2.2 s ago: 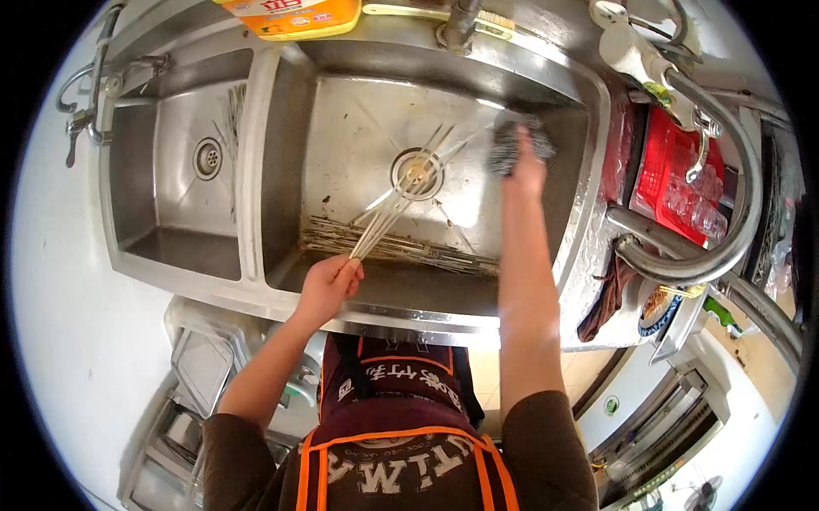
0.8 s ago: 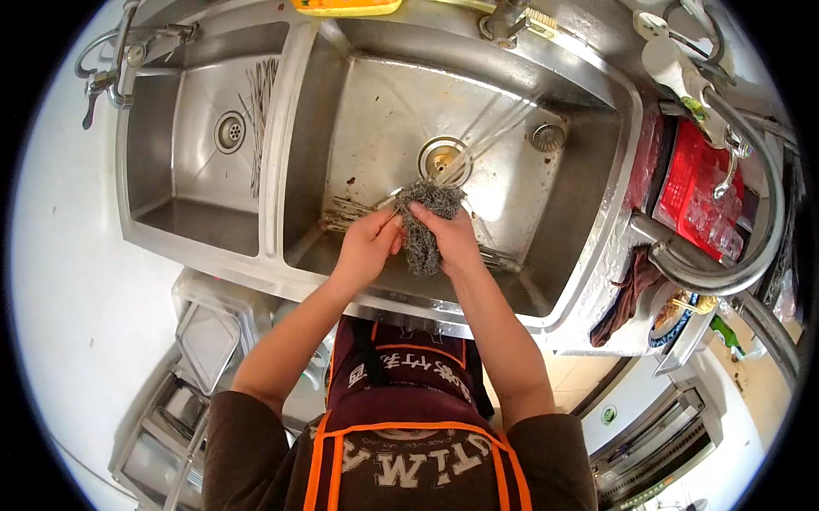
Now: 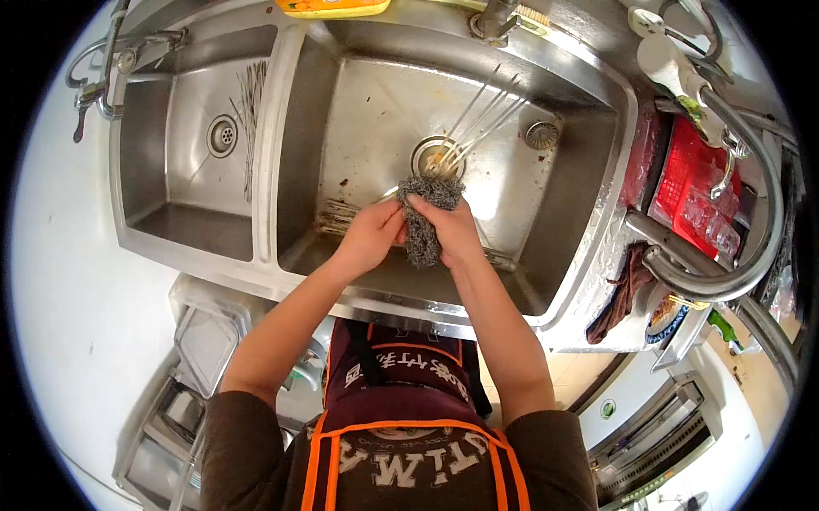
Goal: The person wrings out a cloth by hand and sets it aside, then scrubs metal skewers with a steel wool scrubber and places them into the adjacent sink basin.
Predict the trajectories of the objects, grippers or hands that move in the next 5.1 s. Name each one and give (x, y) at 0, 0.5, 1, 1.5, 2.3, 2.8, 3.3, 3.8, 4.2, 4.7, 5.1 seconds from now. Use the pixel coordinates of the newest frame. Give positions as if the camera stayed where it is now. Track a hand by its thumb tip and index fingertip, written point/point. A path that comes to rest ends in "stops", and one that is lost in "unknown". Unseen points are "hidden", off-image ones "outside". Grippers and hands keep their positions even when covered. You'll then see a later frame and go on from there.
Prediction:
steel wool scrubber: (427, 217) (533, 164) (424, 227) (506, 131) (417, 222) (528, 174) (410, 235) (420, 219) (539, 157) (506, 193) (506, 193)
bunch of metal skewers: (457, 146) (448, 170) (443, 155) (434, 182) (411, 157) (417, 187) (433, 185) (437, 167) (232, 143) hidden hidden
left hand: (403, 206)/(403, 224) (393, 235)/(391, 254) (394, 226)/(394, 246) (361, 262)/(360, 280) (352, 236)/(360, 249) (353, 258)/(357, 275) (366, 266)/(376, 276) (368, 248)/(378, 264) (219, 254)/(235, 262) (246, 174)/(250, 168) (211, 178)/(216, 167)
right hand: (412, 199)/(417, 188) (547, 152)/(536, 147) (424, 204)/(421, 196) (497, 115)/(499, 111) (401, 205)/(408, 194) (539, 159)/(529, 152) (398, 215)/(401, 208) (410, 187)/(415, 181) (520, 157)/(538, 146) (449, 249)/(450, 228) (445, 244)/(448, 231)

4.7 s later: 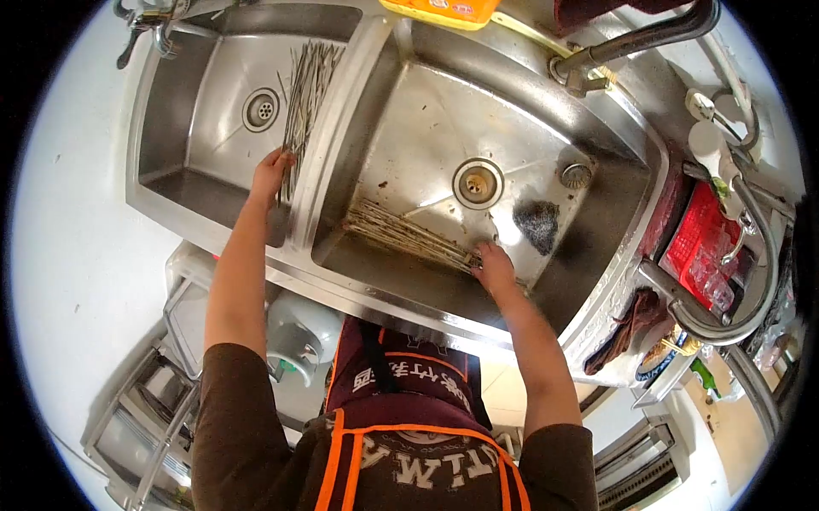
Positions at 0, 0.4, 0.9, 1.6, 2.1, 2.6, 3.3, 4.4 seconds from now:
steel wool scrubber: (537, 224) (537, 224) (537, 224) (537, 224) (537, 224) (537, 224) (534, 217) (502, 232)
bunch of metal skewers: hidden hidden hidden (415, 233) (488, 196) (461, 160) (439, 149) (514, 156)
left hand: (282, 153)/(286, 148) (254, 149)/(259, 139) (282, 164)/(293, 152) (322, 179)/(335, 166) (424, 272)/(444, 273) (409, 226)/(431, 228) (440, 163)/(442, 165) (474, 214)/(482, 217)
right hand: (473, 266)/(478, 245) (471, 260)/(475, 248) (482, 225)/(491, 210) (468, 268)/(472, 261) (487, 219)/(480, 237) (460, 159)/(450, 161) (527, 231)/(545, 206) (505, 226)/(497, 212)

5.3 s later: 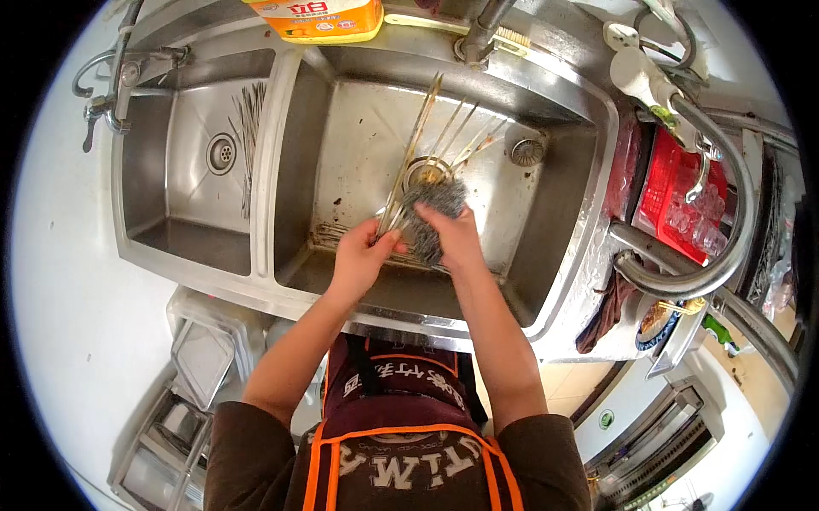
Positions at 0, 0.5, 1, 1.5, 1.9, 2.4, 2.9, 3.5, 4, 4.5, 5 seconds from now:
steel wool scrubber: (433, 217) (525, 163) (511, 182) (495, 203) (495, 203) (495, 203) (455, 208) (480, 173) (408, 238) (400, 243) (453, 216)
bunch of metal skewers: (416, 160) (381, 182) (397, 178) (331, 187) (367, 195) (384, 188) (378, 179) (393, 187) stops
left hand: (397, 232)/(395, 240) (366, 245)/(365, 255) (373, 242)/(368, 247) (327, 251)/(328, 250) (375, 229)/(384, 228) (388, 223)/(396, 218) (382, 218)/(387, 220) (373, 251)/(378, 255) stops
right hand: (420, 204)/(429, 194) (523, 150)/(525, 147) (459, 178)/(453, 175) (554, 156)/(554, 152) (396, 262)/(388, 263) (403, 244)/(401, 243) (453, 202)/(464, 190) (471, 170)/(497, 170) (396, 221)/(402, 212) (388, 234)/(388, 222) (455, 200)/(449, 195)

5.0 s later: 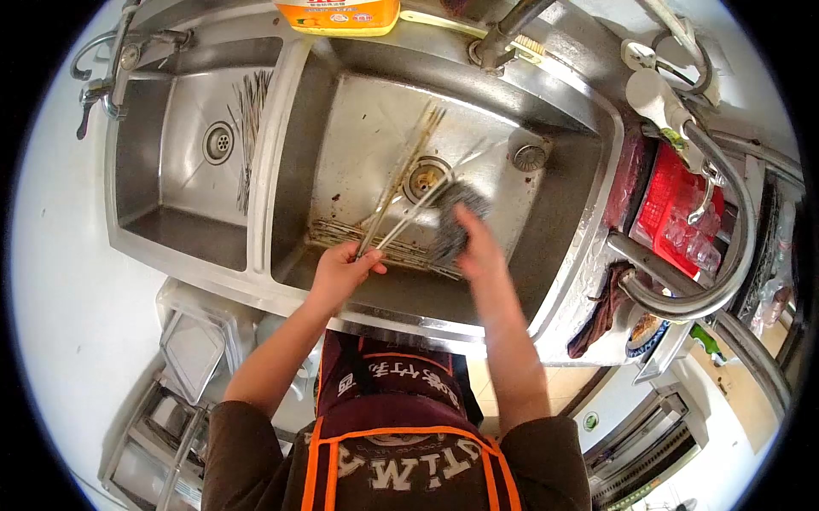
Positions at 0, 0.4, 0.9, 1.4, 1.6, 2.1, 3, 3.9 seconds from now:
steel wool scrubber: (458, 221) (436, 230) (414, 236) (402, 249) (391, 244) (401, 252) (533, 165) (480, 225)
bunch of metal skewers: (395, 185) (388, 194) (192, 176) (227, 167) (308, 160) (420, 161) (397, 190) (203, 157)
left hand: (379, 253)/(381, 257) (383, 253)/(388, 250) (210, 207)/(214, 201) (225, 217)/(236, 203) (293, 224)/(300, 229) (373, 247)/(371, 254) (363, 263)/(359, 268) (220, 202)/(229, 211)
right hand: (460, 204)/(453, 199) (427, 209)/(429, 202) (415, 217)/(414, 209) (403, 232)/(403, 222) (393, 230)/(392, 218) (391, 241)/(394, 226) (535, 148)/(529, 149) (479, 207)/(484, 200)

